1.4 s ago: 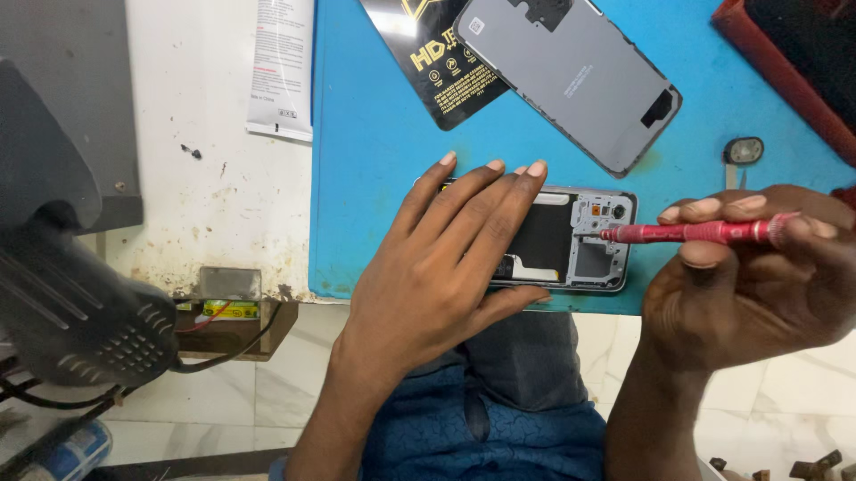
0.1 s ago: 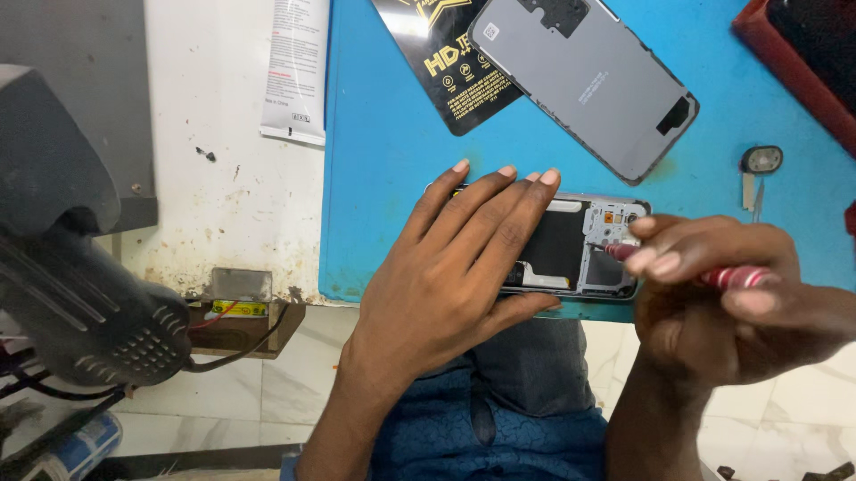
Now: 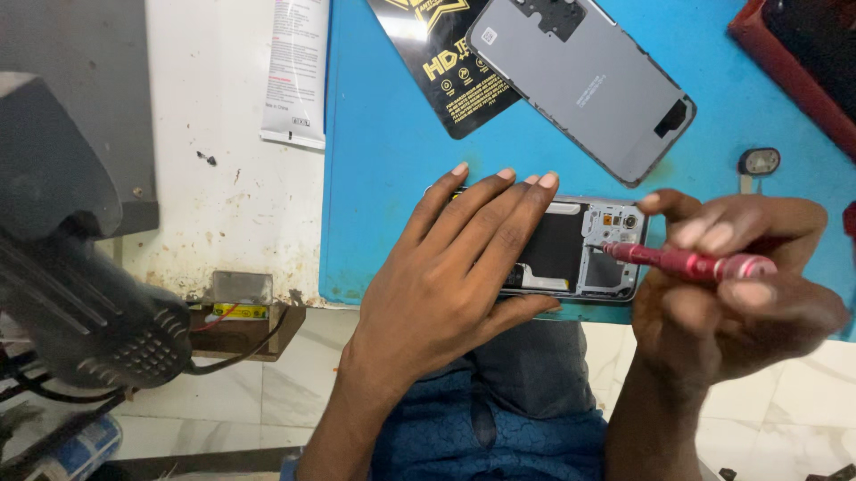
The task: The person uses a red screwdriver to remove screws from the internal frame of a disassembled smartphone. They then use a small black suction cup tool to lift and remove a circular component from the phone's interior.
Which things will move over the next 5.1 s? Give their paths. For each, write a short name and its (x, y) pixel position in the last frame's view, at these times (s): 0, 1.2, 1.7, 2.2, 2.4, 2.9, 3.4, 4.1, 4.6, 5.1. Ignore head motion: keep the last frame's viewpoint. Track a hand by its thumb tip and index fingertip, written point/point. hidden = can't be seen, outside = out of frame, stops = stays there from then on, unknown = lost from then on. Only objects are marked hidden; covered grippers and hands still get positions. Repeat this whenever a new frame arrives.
red screwdriver: (682, 262) (739, 282) (690, 272) (658, 287) (668, 263) (666, 252) (670, 255) (733, 260) (743, 249) (727, 261)
opened smartphone: (535, 247) (529, 229) (519, 213) stops
left hand: (559, 320)/(542, 182) (559, 292)/(542, 176) (552, 281)/(512, 163) stops
right hand: (710, 309)/(730, 285) (748, 289)/(797, 288) (702, 270)/(764, 271) (676, 291)/(724, 287) (682, 297)/(724, 288) (704, 289)/(713, 265) (679, 284)/(718, 273) (742, 260)/(753, 239) (759, 255)/(811, 241) (750, 271)/(807, 254)

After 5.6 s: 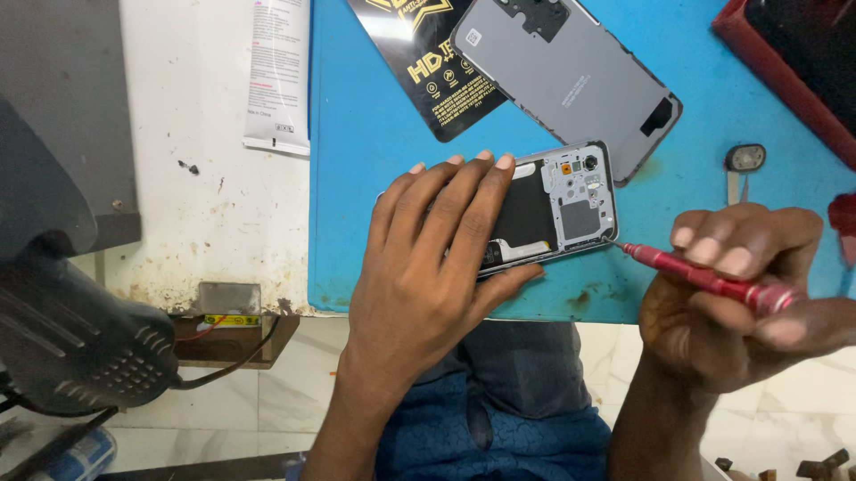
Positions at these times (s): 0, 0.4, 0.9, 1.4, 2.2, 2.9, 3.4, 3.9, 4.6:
red screwdriver: (702, 275) (685, 268) (646, 273) (630, 270) (678, 245) (645, 297) (655, 312) (606, 327) (652, 296)
opened smartphone: (503, 212) (476, 223) (440, 230) stops
left hand: (541, 278)/(498, 165) (505, 293)/(476, 177) (472, 294)/(439, 187) (481, 299)/(436, 185) (486, 301)/(437, 182) (486, 300)/(437, 183) (487, 297)/(439, 187) stops
right hand: (736, 285)/(781, 269) (721, 303)/(750, 284) (664, 302)/(693, 290) (650, 296)/(667, 289) (669, 258)/(764, 243) (608, 305)/(679, 320) (617, 299)/(715, 339) (585, 342)/(627, 354) (649, 331)/(706, 310)

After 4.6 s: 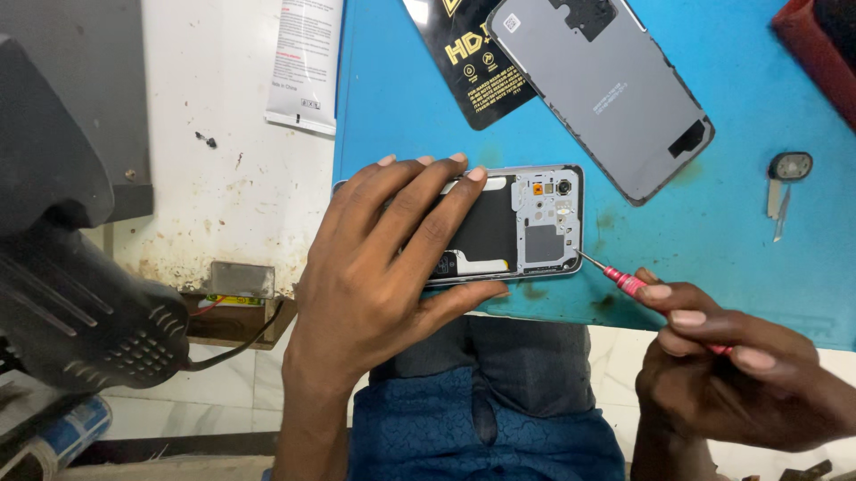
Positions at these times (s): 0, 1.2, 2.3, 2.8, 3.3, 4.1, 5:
red screwdriver: (675, 310) (727, 308) (722, 269) (697, 294) (679, 281) (683, 287) (763, 184)
opened smartphone: (459, 227) (465, 227) (460, 226) (458, 228) (460, 229) (460, 230) (445, 245)
left hand: (503, 301)/(468, 187) (506, 301)/(475, 185) (502, 299)/(474, 191) (504, 300)/(473, 193) (501, 301)/(474, 195) (502, 303)/(474, 193) (454, 332)/(354, 227)
right hand: (668, 346)/(734, 330) (724, 297)/(836, 319) (733, 242)/(714, 251) (705, 309)/(711, 270) (717, 319)/(744, 320) (730, 326)/(782, 295) (768, 254)/(766, 254)

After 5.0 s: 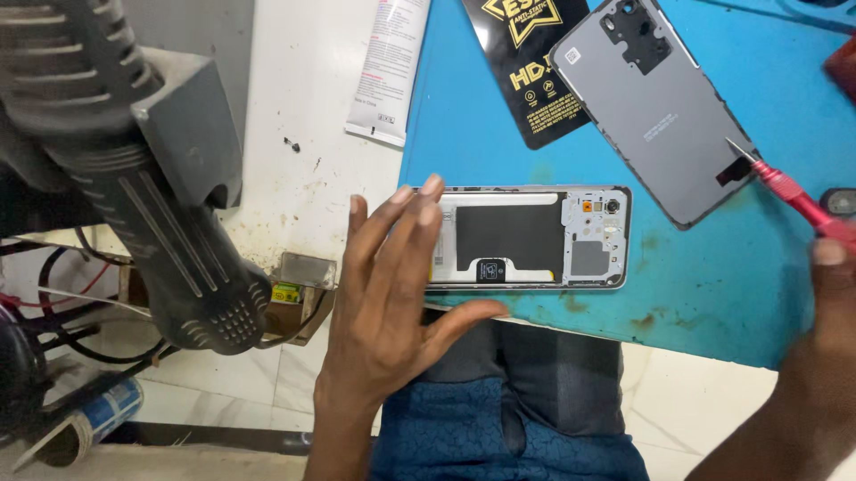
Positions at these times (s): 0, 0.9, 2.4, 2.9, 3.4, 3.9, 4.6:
red screwdriver: (798, 200) (806, 184) stops
opened smartphone: (502, 238) (532, 227) (516, 221) stops
small black round tool: (840, 202) outside (642, 254) (619, 254) (645, 233) (681, 178) (618, 185)
left hand: (501, 321)/(429, 216) (510, 262)/(471, 206) (458, 257)/(484, 210) (463, 257)/(487, 212) stops
right hand: (803, 270)/(801, 270) outside (646, 282)/(661, 259) (630, 280)/(640, 257) (649, 256)/(669, 240) (682, 203)/(700, 190) (637, 212)/(650, 193)

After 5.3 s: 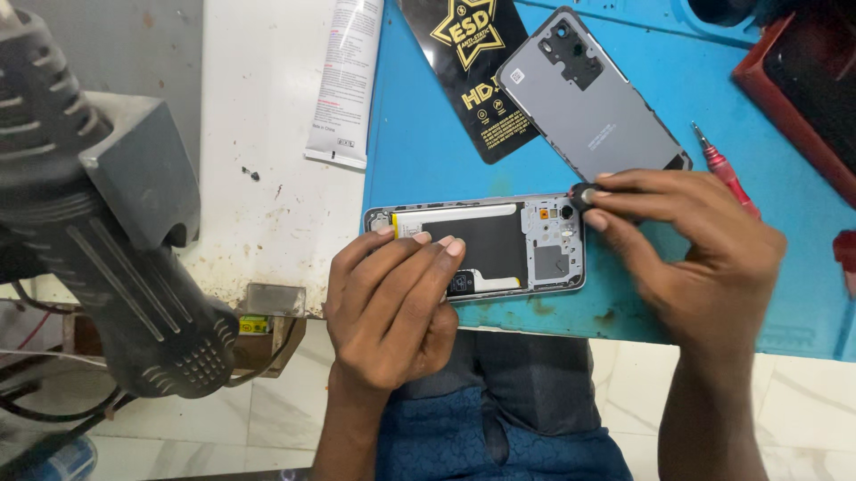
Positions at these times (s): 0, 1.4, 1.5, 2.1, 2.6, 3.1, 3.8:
opened smartphone: (475, 249) (609, 243) (615, 249) (552, 221) stops
small black round tool: (583, 196) (702, 220) (777, 243) (644, 227) (651, 223) (643, 221) (642, 229)
left hand: (426, 284)/(451, 245) (569, 266)/(604, 238) (544, 267)/(578, 240) (680, 279)/(651, 183) (655, 236)/(654, 188) (648, 221)/(652, 197) (640, 230)/(652, 204)
right hand: (598, 218)/(609, 198) (734, 246)/(692, 206) (822, 263)/(762, 212) (665, 231)/(656, 183) (663, 230)/(652, 205) (647, 239)/(645, 193) (650, 249)/(642, 205)

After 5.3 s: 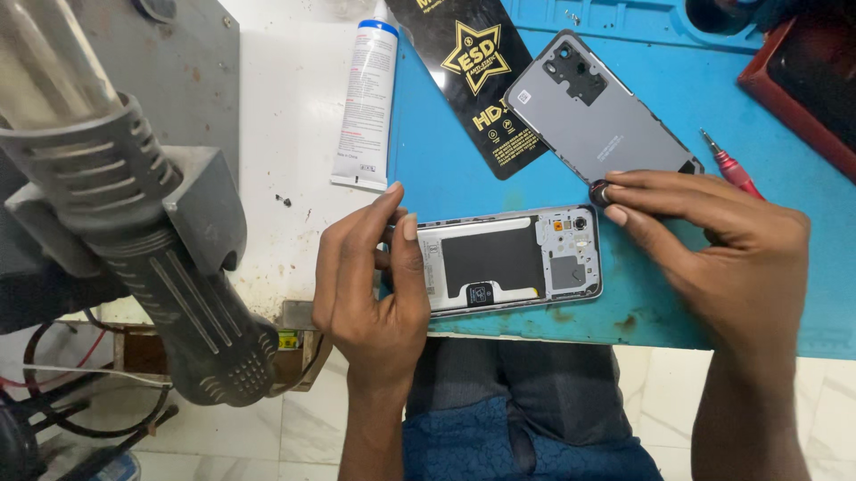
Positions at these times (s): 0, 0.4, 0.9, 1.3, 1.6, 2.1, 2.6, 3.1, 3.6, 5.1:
opened smartphone: (488, 262) (488, 263) (490, 266) (488, 265) (488, 266) (487, 266) (485, 272) (484, 271) (491, 264) (455, 278)
small black round tool: (602, 194) (595, 201) (596, 207) (576, 215) (580, 213) (600, 198) (560, 217) (565, 276) (572, 288) (382, 285)
left hand: (405, 224)/(399, 196) (406, 221)/(399, 194) (412, 223)/(403, 197) (413, 222)/(404, 196) (413, 222)/(404, 196) (413, 224)/(404, 198) (415, 227)/(406, 202) (417, 228)/(408, 203) (421, 222)/(412, 197) (493, 376)/(489, 372)
right hand: (622, 210)/(622, 190) (612, 219)/(614, 199) (614, 226)/(615, 203) (606, 229)/(605, 204) (602, 228)/(601, 204) (613, 216)/(619, 193) (576, 236)/(578, 213) (576, 294)/(574, 279) (588, 306)/(587, 290) (413, 304)/(390, 288)

